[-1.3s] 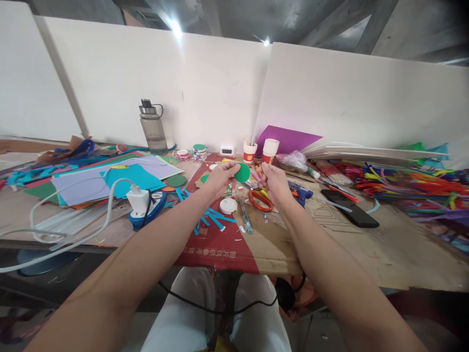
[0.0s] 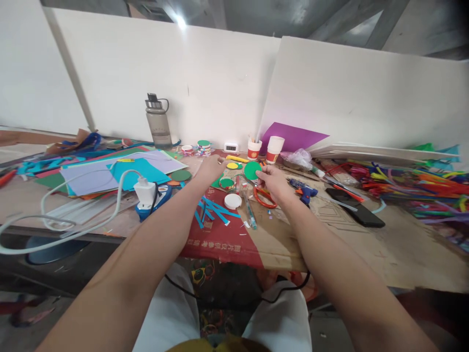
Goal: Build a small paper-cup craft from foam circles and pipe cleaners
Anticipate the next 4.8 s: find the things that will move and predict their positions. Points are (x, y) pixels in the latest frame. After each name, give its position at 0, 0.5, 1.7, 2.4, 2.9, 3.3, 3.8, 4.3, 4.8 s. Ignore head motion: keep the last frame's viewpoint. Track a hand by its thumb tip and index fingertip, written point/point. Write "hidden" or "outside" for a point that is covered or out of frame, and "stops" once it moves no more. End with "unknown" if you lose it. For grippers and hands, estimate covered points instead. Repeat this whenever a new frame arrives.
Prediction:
green foam circle: (226, 182) (228, 178) (251, 168) (252, 169) (254, 170) (252, 171) (253, 168) (249, 174) (249, 174)
left hand: (229, 163)/(225, 167) (225, 172)/(225, 173) (250, 162)/(254, 160) (255, 168)/(254, 164) (255, 170)/(255, 166) (256, 171)/(254, 167) (253, 170)/(251, 168) (254, 166)/(252, 168) (253, 165)/(251, 168)

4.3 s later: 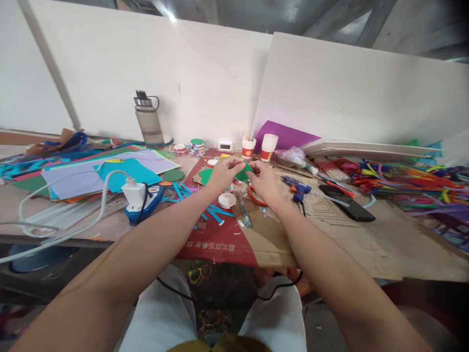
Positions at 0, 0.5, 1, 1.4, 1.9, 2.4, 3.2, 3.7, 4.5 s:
green and lavender foam disc: (243, 173) (244, 172) (246, 170) (248, 168) (250, 166) (248, 166) (248, 168) (242, 167) (247, 174)
green foam circle: (243, 173) (243, 172) (245, 169) (247, 168) (250, 165) (248, 165) (247, 167) (237, 165) (230, 169)
left hand: (248, 165)/(246, 167) (247, 164)/(245, 166) (249, 166)/(248, 167) (246, 159)/(250, 167) (246, 160)/(251, 163) (243, 155)/(252, 160) (246, 157)/(251, 163) (238, 151)/(245, 163) (233, 158)/(233, 166)
right hand: (247, 172)/(246, 171) (248, 167)/(246, 170) (248, 170)/(248, 168) (250, 169)/(252, 163) (255, 171)/(251, 157) (253, 170)/(249, 156) (253, 168)/(254, 164) (247, 170)/(251, 170) (247, 172)/(250, 169)

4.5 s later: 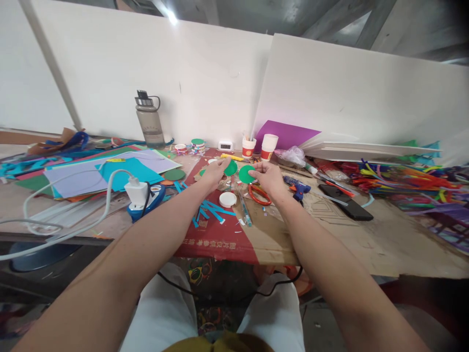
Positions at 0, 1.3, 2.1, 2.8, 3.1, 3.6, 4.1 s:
green foam circle: (230, 168) (227, 181) stops
left hand: (234, 158)/(233, 166) (229, 176)/(231, 175) (247, 175)/(249, 168) (247, 169)/(244, 161) (246, 167)/(243, 159) (250, 174)/(248, 164) (246, 169)/(247, 165)

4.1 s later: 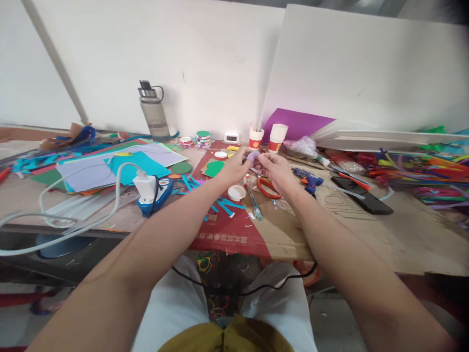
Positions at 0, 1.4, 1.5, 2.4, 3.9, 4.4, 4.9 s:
green and lavender foam disc: (253, 157) (219, 124) (216, 124) (211, 126) (212, 128) (228, 142) (247, 160)
small pink craft piece: hidden (203, 182) (203, 182) hidden (213, 176) (243, 158) (264, 177)
left hand: (255, 161)/(256, 156) (218, 116)/(217, 117) (216, 116)/(215, 117) (208, 120)/(209, 121) (214, 120)/(210, 124) (229, 135)/(229, 137) (253, 153)/(249, 155)
right hand: (256, 156)/(258, 161) (230, 186)/(227, 187) (229, 186)/(225, 188) (203, 182)/(203, 185) (215, 177)/(219, 174) (246, 157)/(247, 156) (265, 174)/(262, 173)

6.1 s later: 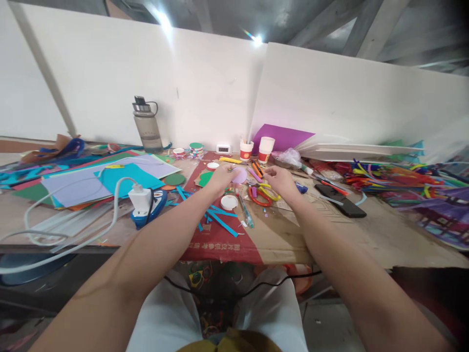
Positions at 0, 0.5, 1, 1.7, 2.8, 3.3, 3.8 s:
blue hot glue gun: (300, 189) (291, 184) (282, 177) (266, 164) (262, 167) stops
left hand: (244, 169)/(240, 171) (245, 169)/(242, 170) (243, 169)/(240, 171) (235, 171)/(235, 169) stops
right hand: (265, 175)/(264, 174) (285, 193)/(292, 192) unknown

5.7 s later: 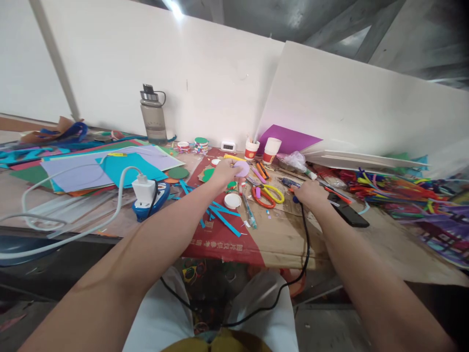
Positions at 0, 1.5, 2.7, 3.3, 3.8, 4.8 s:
green and lavender foam disc: (241, 169) (254, 182) (253, 181) (254, 184) (254, 181) (254, 174)
small pink craft piece: (258, 193) (262, 174) (259, 171) (260, 174) (261, 172) (264, 164)
left hand: (244, 168)/(243, 165) (257, 183)/(256, 180) (258, 178)/(256, 179) (258, 181)/(257, 182) (260, 179)/(256, 179) (253, 172)/(250, 164)
right hand: (291, 186)/(300, 186) (258, 174)/(263, 175) (259, 175)/(260, 177) (258, 178)/(256, 180) (258, 175)/(258, 178) (260, 180)/(260, 182)

